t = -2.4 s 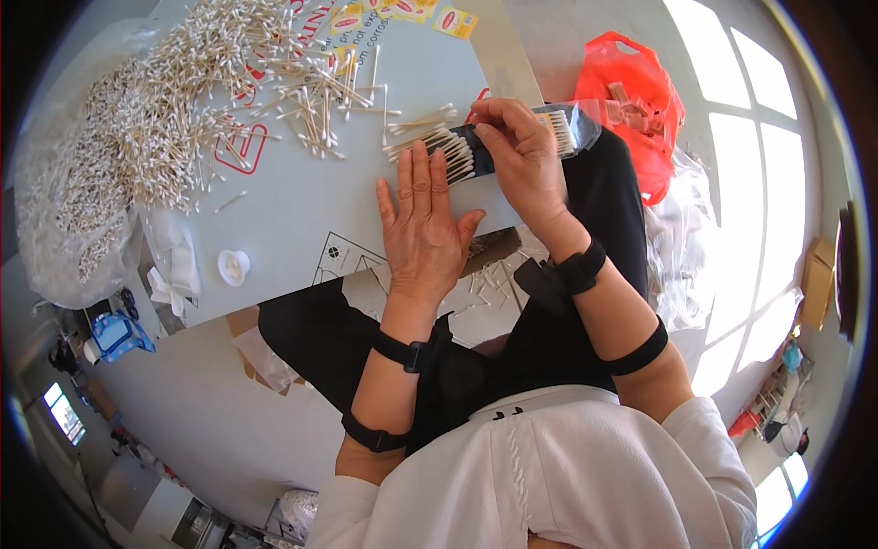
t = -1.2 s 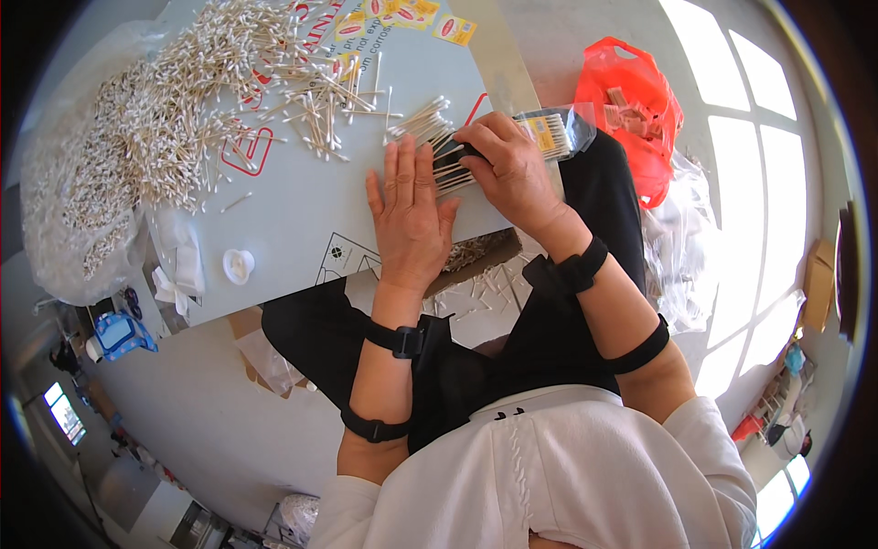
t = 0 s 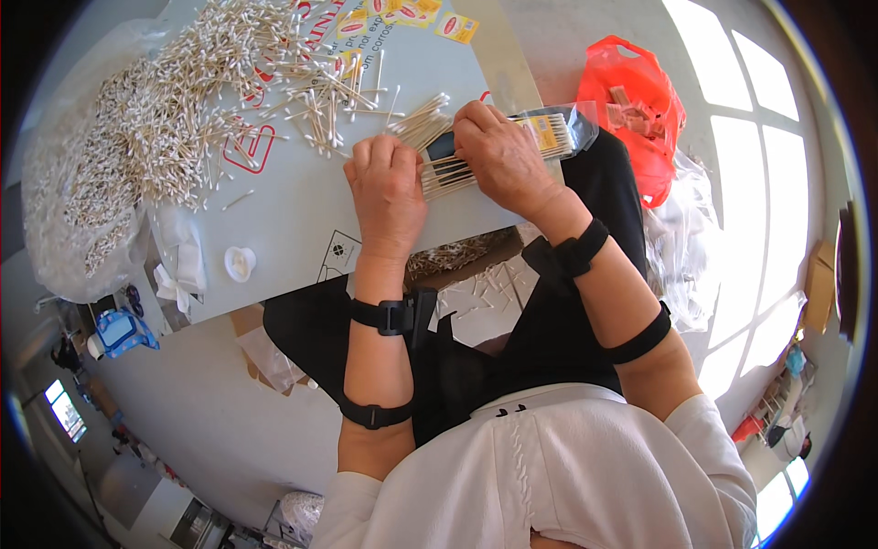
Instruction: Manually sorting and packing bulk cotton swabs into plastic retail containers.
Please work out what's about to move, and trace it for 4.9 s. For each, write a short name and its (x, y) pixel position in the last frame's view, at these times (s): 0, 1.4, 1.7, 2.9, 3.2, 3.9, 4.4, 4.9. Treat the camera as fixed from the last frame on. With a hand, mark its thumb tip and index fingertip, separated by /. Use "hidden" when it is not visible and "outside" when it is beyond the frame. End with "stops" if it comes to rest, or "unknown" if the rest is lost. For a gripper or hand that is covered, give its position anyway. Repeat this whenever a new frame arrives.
left hand: (416, 168)/(415, 160) (414, 153)/(421, 147) (413, 151)/(421, 147) (412, 144)/(413, 137) (427, 161)/(424, 139) (456, 171)/(428, 119) (412, 142)/(391, 109) (420, 143)/(423, 133)
right hand: (465, 147)/(464, 143) (458, 140)/(465, 136) (461, 142)/(467, 141) (457, 133)/(457, 120) (466, 139)/(463, 123) (473, 132)/(467, 105) (470, 123)/(461, 99) (465, 124)/(458, 123)

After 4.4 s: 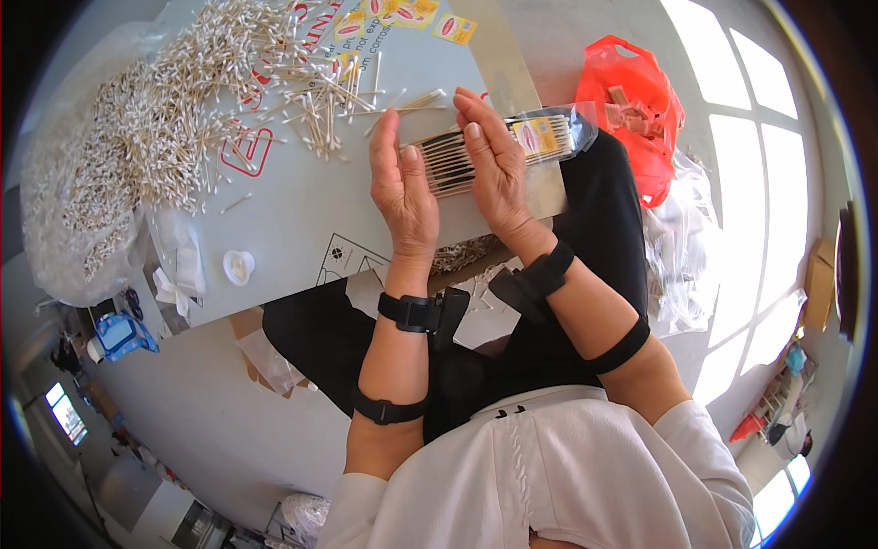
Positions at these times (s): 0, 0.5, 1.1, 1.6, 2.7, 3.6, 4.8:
left hand: (410, 145)/(389, 112) (418, 145)/(421, 135) (406, 137)/(400, 112) (434, 180)/(412, 147) (477, 204)/(440, 142) (361, 150)/(361, 115) unknown
right hand: (468, 125)/(459, 101) (462, 126)/(456, 125) (475, 122)/(463, 106) (486, 142)/(480, 128) (490, 168)/(495, 166) (475, 120)/(466, 94) (490, 183)/(490, 172)

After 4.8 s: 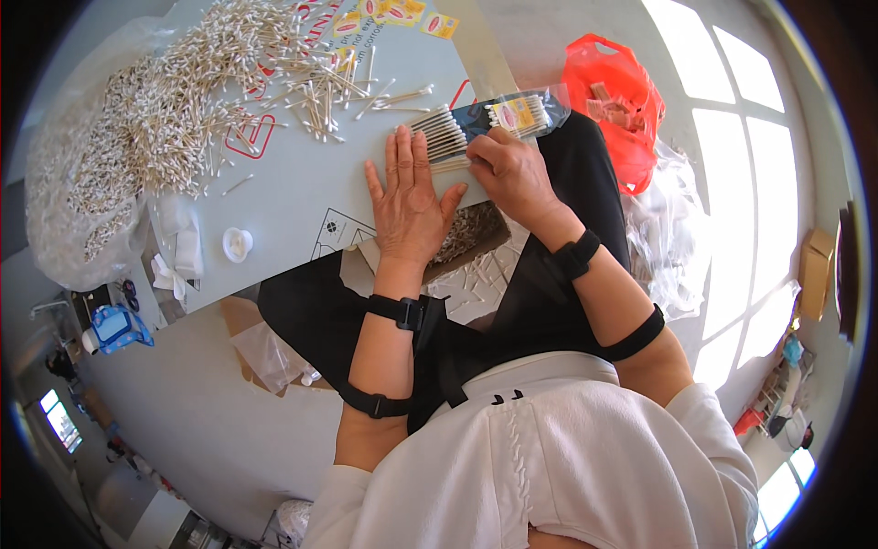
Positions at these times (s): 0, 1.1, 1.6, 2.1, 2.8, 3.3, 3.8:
right hand: (475, 163)/(475, 153) (468, 147)/(463, 132) (463, 139)/(458, 126) (458, 128)/(454, 118) (436, 95)/(436, 93) (458, 154)/(450, 120) (462, 174)/(440, 136)

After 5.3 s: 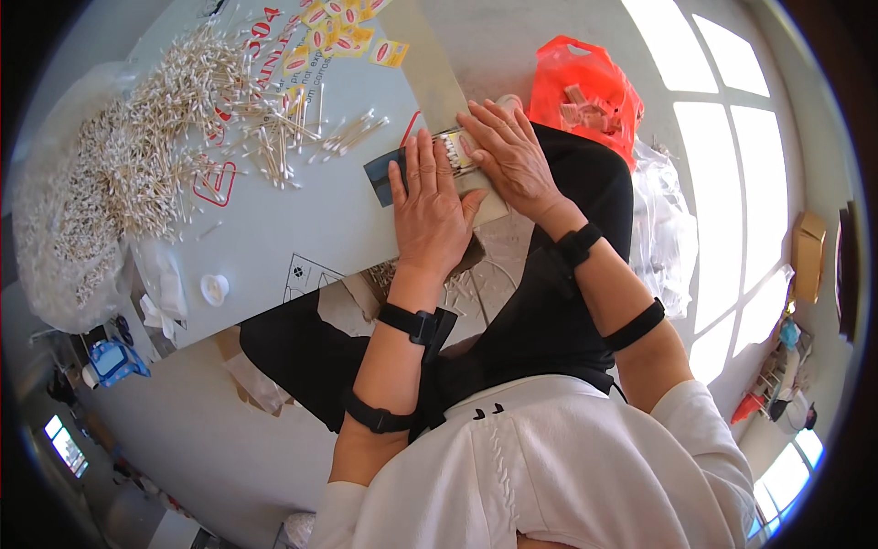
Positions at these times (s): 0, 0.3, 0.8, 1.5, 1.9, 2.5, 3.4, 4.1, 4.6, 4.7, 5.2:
bunch of cotton swabs: (439, 155) (455, 151) (475, 146) hidden hidden hidden hidden hidden hidden hidden hidden
small bunch of cotton swabs: (351, 136) (351, 136) (351, 136) (349, 145) (360, 180) (373, 185) (379, 184) (374, 190) stops
clear swab packet with yellow label: (466, 147) (476, 144) (479, 143) stops
left hand: (473, 191)/(436, 139) (430, 148)/(406, 112) (423, 142)/(409, 111) (339, 169)/(328, 147) (357, 190)/(349, 177) (351, 192)/(326, 167) (356, 171)/(341, 144) (321, 168)/(326, 143) (325, 163)/(313, 151) (321, 162)/(314, 150) (324, 153)/(318, 147)
right hand: (470, 152)/(464, 114) (498, 110)/(484, 94) (503, 109)/(485, 97) (380, 137)/(375, 122) (385, 164)/(383, 153) (387, 138)/(382, 132) (398, 161)/(399, 155) (395, 154)/(384, 132) (407, 147)/(406, 132) (407, 147)/(406, 135) (404, 152)/(401, 140)

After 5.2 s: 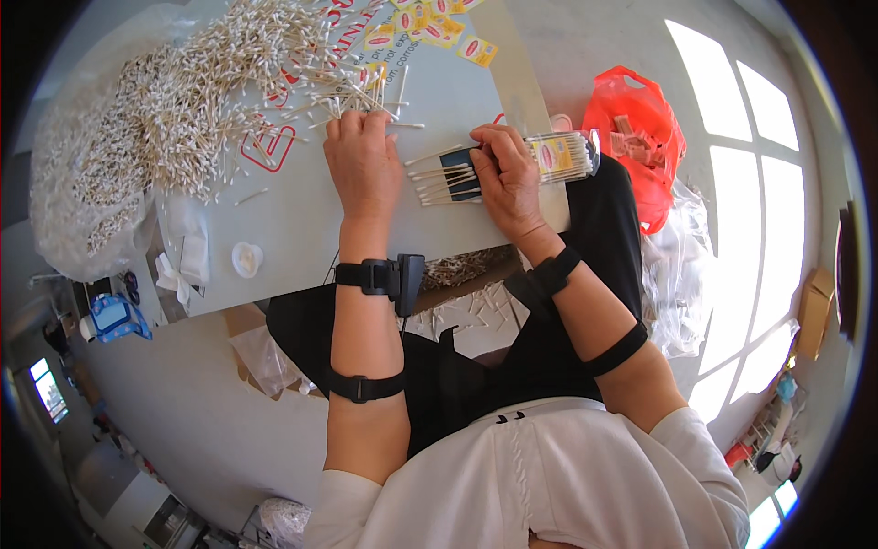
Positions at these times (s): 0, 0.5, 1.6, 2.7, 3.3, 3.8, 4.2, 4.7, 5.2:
left hand: (392, 137)/(390, 129) (388, 138)/(386, 128) (409, 122)/(404, 121) (375, 147)/(369, 146) (382, 146)/(381, 143) (412, 139)/(408, 133) (387, 177)/(385, 175) (404, 116)/(405, 114) (449, 182)/(431, 135)

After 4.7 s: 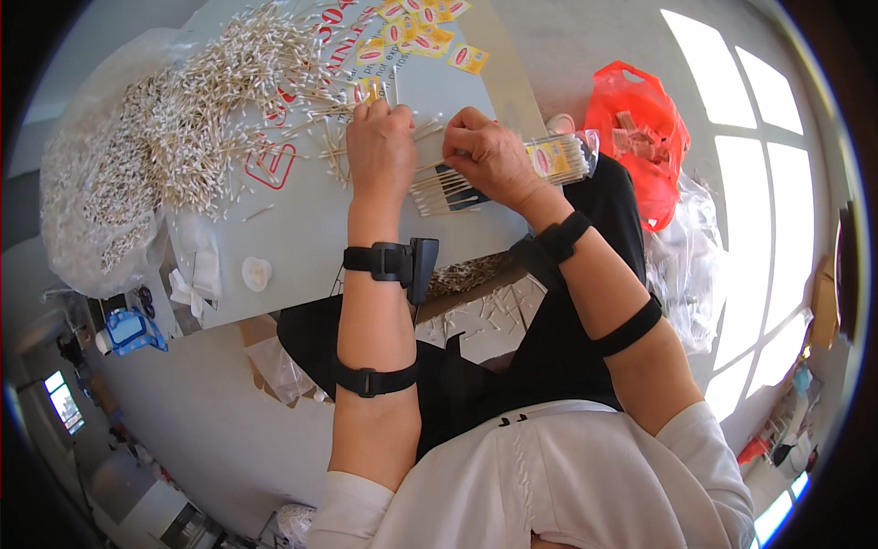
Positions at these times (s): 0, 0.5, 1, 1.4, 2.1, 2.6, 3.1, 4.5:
left hand: (402, 127)/(403, 124) (450, 190)/(429, 144) (448, 193)/(427, 145) (451, 197)/(427, 147) (421, 197)/(407, 163) (416, 196)/(405, 175) (429, 188)/(411, 153) (437, 197)/(414, 164)
right hand: (450, 156)/(454, 156) (471, 169)/(471, 161) (474, 185)/(476, 174) (466, 170)/(473, 170) (463, 165)/(468, 162) (466, 162)/(469, 162) (465, 164)/(469, 162) (462, 150)/(452, 143)

